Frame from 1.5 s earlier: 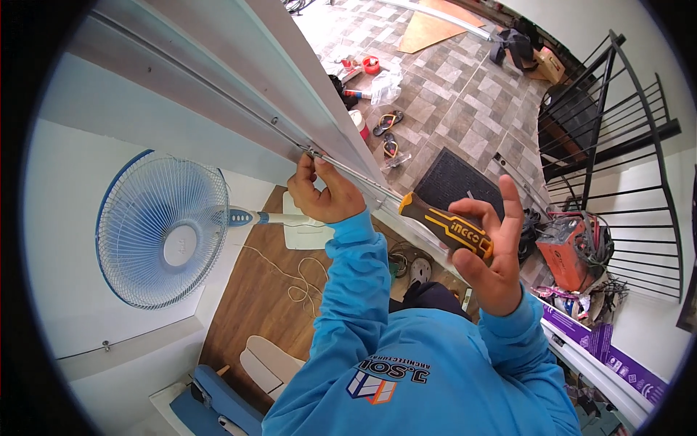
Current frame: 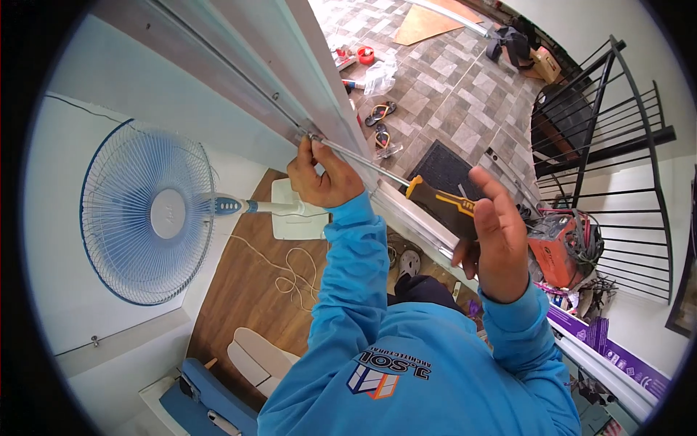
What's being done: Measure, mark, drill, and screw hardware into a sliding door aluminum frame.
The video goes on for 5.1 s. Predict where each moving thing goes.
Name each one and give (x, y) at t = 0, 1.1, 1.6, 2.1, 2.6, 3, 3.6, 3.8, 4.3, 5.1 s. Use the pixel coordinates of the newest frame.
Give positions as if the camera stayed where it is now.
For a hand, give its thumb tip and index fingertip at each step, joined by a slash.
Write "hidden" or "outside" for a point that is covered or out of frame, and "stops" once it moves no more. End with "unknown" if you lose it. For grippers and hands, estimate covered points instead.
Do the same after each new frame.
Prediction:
yellow and black screwdriver: (419, 191) (408, 207) (412, 201) (418, 212) (406, 215) (404, 217) (405, 217) (405, 212) stops
right hand: (467, 212)/(463, 199) (446, 230)/(433, 202) (439, 241)/(443, 198) (444, 246)/(451, 213) (432, 251)/(438, 221) (428, 256)/(430, 224) (446, 229)/(421, 218) (432, 247)/(425, 207) (443, 234)/(438, 199) (451, 230)/(442, 214)

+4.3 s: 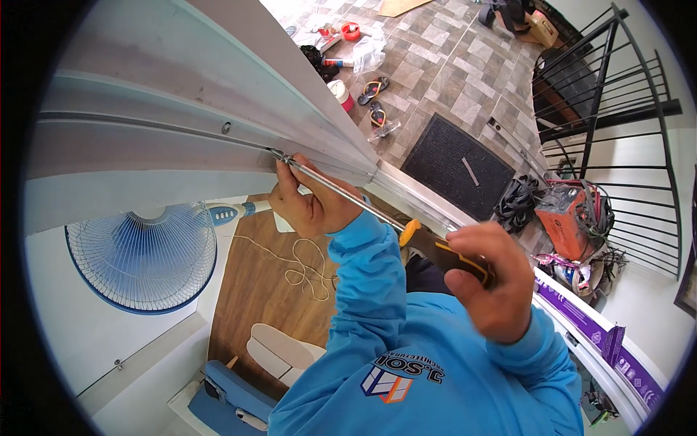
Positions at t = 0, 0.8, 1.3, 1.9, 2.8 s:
yellow and black screwdriver: (413, 234) (415, 230) (434, 215) (435, 219) (428, 215)
small silver screw: (281, 156) (277, 148) (296, 143) stops
left hand: (301, 157)/(280, 158) (294, 153)/(281, 156) (310, 149)/(295, 149) (313, 143)/(307, 150) (297, 145)/(275, 150)
right hand: (457, 264)/(449, 213) (466, 255)/(454, 233) (477, 247)/(473, 214) (462, 262)/(470, 225) (462, 250)/(455, 226)

